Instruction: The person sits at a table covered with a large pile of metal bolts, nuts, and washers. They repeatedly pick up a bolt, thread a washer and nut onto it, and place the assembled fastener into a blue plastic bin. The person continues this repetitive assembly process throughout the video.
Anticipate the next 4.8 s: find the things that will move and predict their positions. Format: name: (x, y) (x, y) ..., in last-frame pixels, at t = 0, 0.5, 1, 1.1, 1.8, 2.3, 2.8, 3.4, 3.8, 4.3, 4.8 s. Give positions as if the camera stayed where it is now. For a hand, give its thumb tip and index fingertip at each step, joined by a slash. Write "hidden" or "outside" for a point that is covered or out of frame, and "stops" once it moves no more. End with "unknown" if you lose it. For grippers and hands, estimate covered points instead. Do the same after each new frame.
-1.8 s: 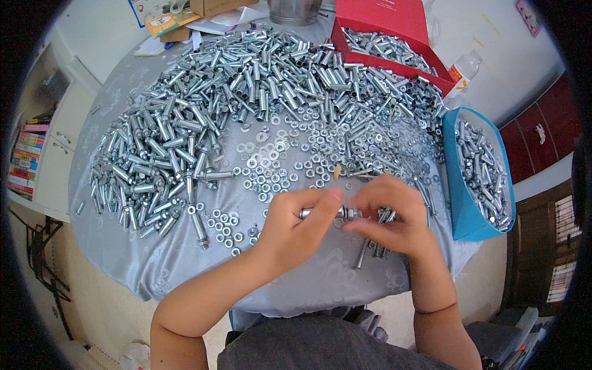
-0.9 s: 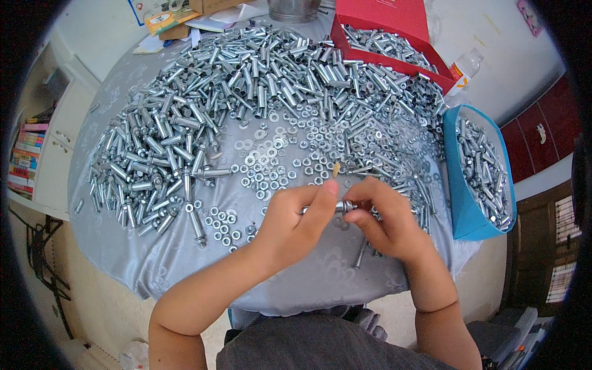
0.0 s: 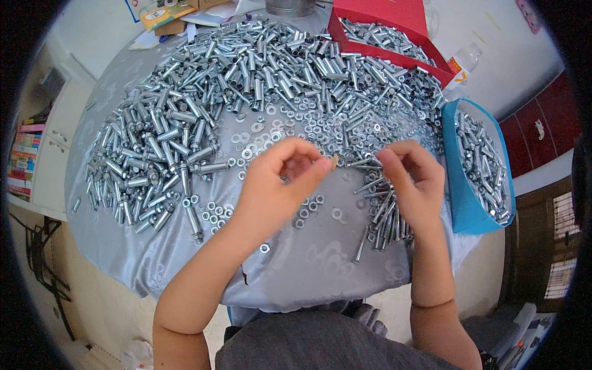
steel bolt: hidden hidden hidden hidden (314, 159) (303, 180) (308, 186) (308, 190) (312, 190) (313, 182) (313, 184)
left hand: (327, 168)/(321, 165) (339, 192)/(334, 185) (338, 192)/(336, 181) (339, 193)/(337, 176) (319, 161)/(325, 169) (325, 173)/(327, 181) (333, 178)/(319, 193) (339, 184)/(316, 200) (344, 186)/(325, 200) (331, 172)/(329, 188) (326, 167)/(323, 198)
right hand: (383, 157)/(381, 156) (373, 176)/(373, 160) (373, 170)/(370, 161) (375, 167)/(372, 157) (430, 135)/(434, 124) (447, 122)/(453, 115) (442, 123)/(447, 115) (406, 225)/(422, 224) (418, 218)/(427, 209) (361, 193)/(356, 172) (358, 185)/(356, 168)

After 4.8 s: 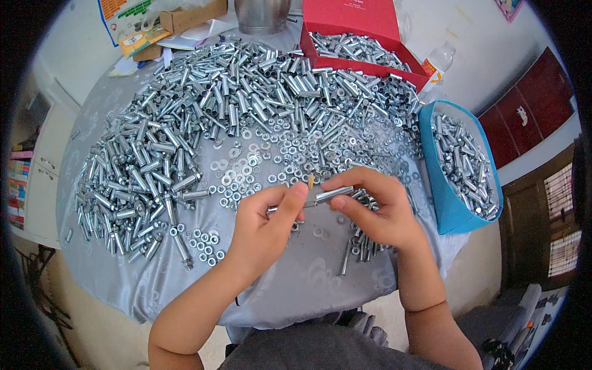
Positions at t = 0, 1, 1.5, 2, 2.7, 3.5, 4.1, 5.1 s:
steel bolt: (290, 206) (299, 209) (315, 219) (263, 186) (283, 196) (295, 210) (294, 211) (287, 202)
steel sleeve tube: (334, 193) (315, 210) (308, 219) (257, 189) (277, 199) (287, 211) (287, 211) (280, 205)
flat steel washer: (317, 231) (317, 231) (317, 231) (317, 231) (316, 223) (322, 209) (316, 209) hidden
left hand: (301, 189)/(302, 218) (300, 191)/(298, 202) (326, 213)/(321, 198) (281, 181)/(286, 186) (302, 191)/(302, 198) (313, 208)/(314, 214) (310, 206)/(314, 220) (304, 191)/(311, 204)
right hand: (335, 203)/(331, 187) (324, 218)/(320, 202) (313, 230)/(306, 199) (333, 232)/(333, 218) (324, 231)/(322, 216) (326, 212)/(329, 198) (321, 212)/(324, 203) (335, 199)/(337, 189)

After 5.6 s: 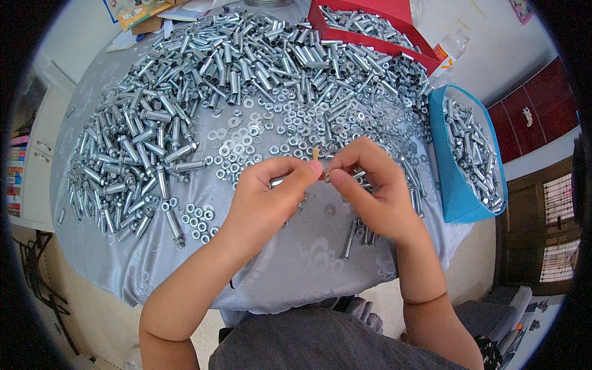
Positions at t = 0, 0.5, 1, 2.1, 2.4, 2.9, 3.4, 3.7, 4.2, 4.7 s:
steel sleeve tube: (285, 181) (290, 183) (289, 183) hidden hidden (297, 180) stops
small spring lock washer: (327, 177) (330, 173) hidden hidden hidden (320, 177) (319, 180) stops
steel hex nut: hidden hidden hidden (311, 205) (329, 169) (329, 176) (328, 180) (324, 184) stops
left hand: (313, 164)/(320, 177) (321, 170)/(324, 183) (323, 170)/(324, 181) (298, 151)/(303, 165) (308, 159)/(310, 175) (312, 160)/(317, 179) (305, 155)/(306, 164) (302, 158)/(303, 163) (305, 160)/(306, 164) (308, 163)/(309, 167)
right hand: (334, 176)/(337, 171) (331, 170)/(332, 165) (323, 191)/(325, 178) (320, 212)/(313, 197) (326, 186)/(331, 164) (328, 190)/(328, 166) (323, 197)/(324, 178) (321, 197)/(324, 178) (324, 200)/(329, 166) (323, 199)/(326, 174)

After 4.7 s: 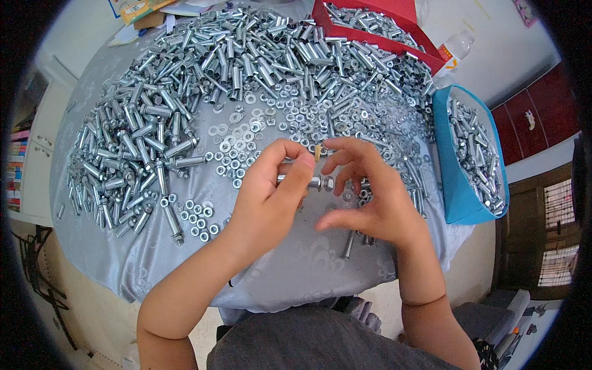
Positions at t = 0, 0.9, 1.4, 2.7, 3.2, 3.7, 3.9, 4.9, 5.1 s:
steel bolt: (304, 181) (309, 188) (306, 185) (309, 192) (310, 202) hidden hidden hidden hidden
steel sleeve tube: (299, 180) (304, 187) (301, 184) (303, 192) hidden hidden hidden hidden hidden
steel hex nut: (329, 184) (333, 190) (330, 190) (330, 190) (331, 203) hidden hidden hidden hidden
left hand: (311, 161)/(311, 165) (317, 165)/(317, 170) (311, 159)/(311, 164) (311, 173)/(309, 168) (315, 178)/(318, 181) (106, 97)/(122, 87) (162, 97)/(181, 100) (260, 208)/(250, 201) (268, 208)/(257, 203)
right hand: (324, 198)/(328, 172) (325, 208)/(332, 188) (323, 201)/(332, 190) (325, 197)/(329, 198) (340, 195)/(343, 222) (357, 166)/(345, 192) (350, 164)/(344, 186) (250, 43)/(261, 16) (205, 24)/(222, 6)

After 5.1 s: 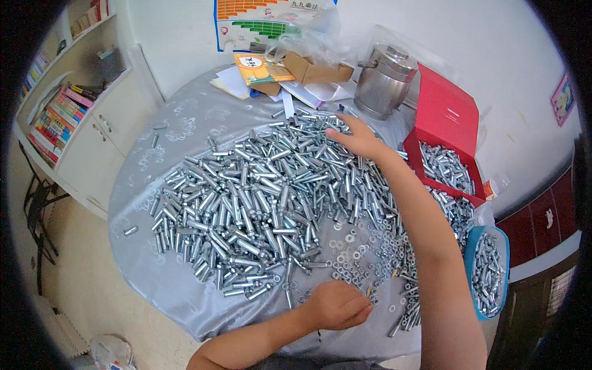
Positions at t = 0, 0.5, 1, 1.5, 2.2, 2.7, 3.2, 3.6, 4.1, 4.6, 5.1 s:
bunch of steel sleeves and bolts: (326, 137) (319, 138) (333, 162) (351, 190) (356, 208) (356, 208) (361, 216) (383, 243) (392, 246) stops
left hand: (367, 305)/(364, 303) (360, 297)/(357, 295) (344, 281)/(342, 283) (350, 264)/(333, 230) (344, 261)/(334, 234) (346, 261)/(337, 236) (345, 253)/(339, 236) (341, 253)/(338, 242) (377, 254)/(378, 247) (369, 267)/(375, 262) (386, 332)/(379, 321)
right hand: (329, 135)/(339, 115) (304, 142)/(314, 124) (321, 163)/(327, 149) (345, 194)/(348, 180) (385, 174)/(401, 151) (367, 159)/(384, 143) (356, 193)/(365, 178) (392, 252)/(395, 230) (402, 282)/(405, 270) (395, 309)/(397, 298) (422, 282)/(425, 276)

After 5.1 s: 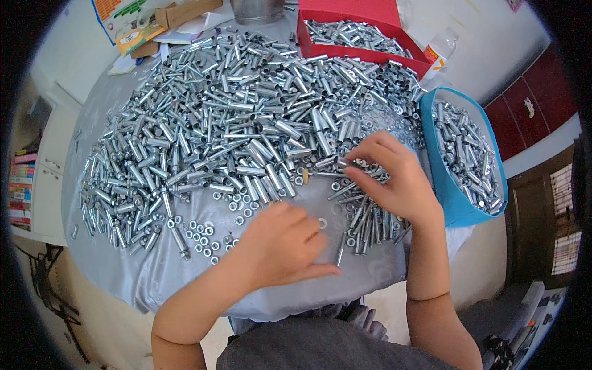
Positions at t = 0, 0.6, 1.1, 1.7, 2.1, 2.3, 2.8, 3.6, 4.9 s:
steel bolt: (340, 251) (315, 211) (294, 195) (297, 188) (293, 186) (291, 182) (292, 176) (283, 192) (301, 202)
steel sleeve tube: hidden (333, 180) (322, 193) (335, 175) (335, 170) (333, 175) (331, 174) (290, 189) (300, 201)
flat steel washer: (322, 224) (322, 224) (322, 224) (322, 224) (322, 224) (322, 224) (322, 224) hidden (326, 197)
left hand: (327, 264)/(305, 250) (300, 209)/(292, 207) (281, 184)/(275, 181) (270, 170)/(279, 174) (266, 169)/(273, 175) (264, 168)/(273, 174) (272, 175)/(276, 171) (279, 181)/(286, 206) (290, 192)/(295, 217)
right hand: (354, 177)/(356, 166) (341, 189)/(338, 177) (332, 198)/(327, 184) (338, 185)/(334, 166) (337, 182)/(336, 164) (336, 187)/(333, 166) (333, 189)/(332, 169) (323, 222)/(320, 206) (328, 200)/(329, 184)

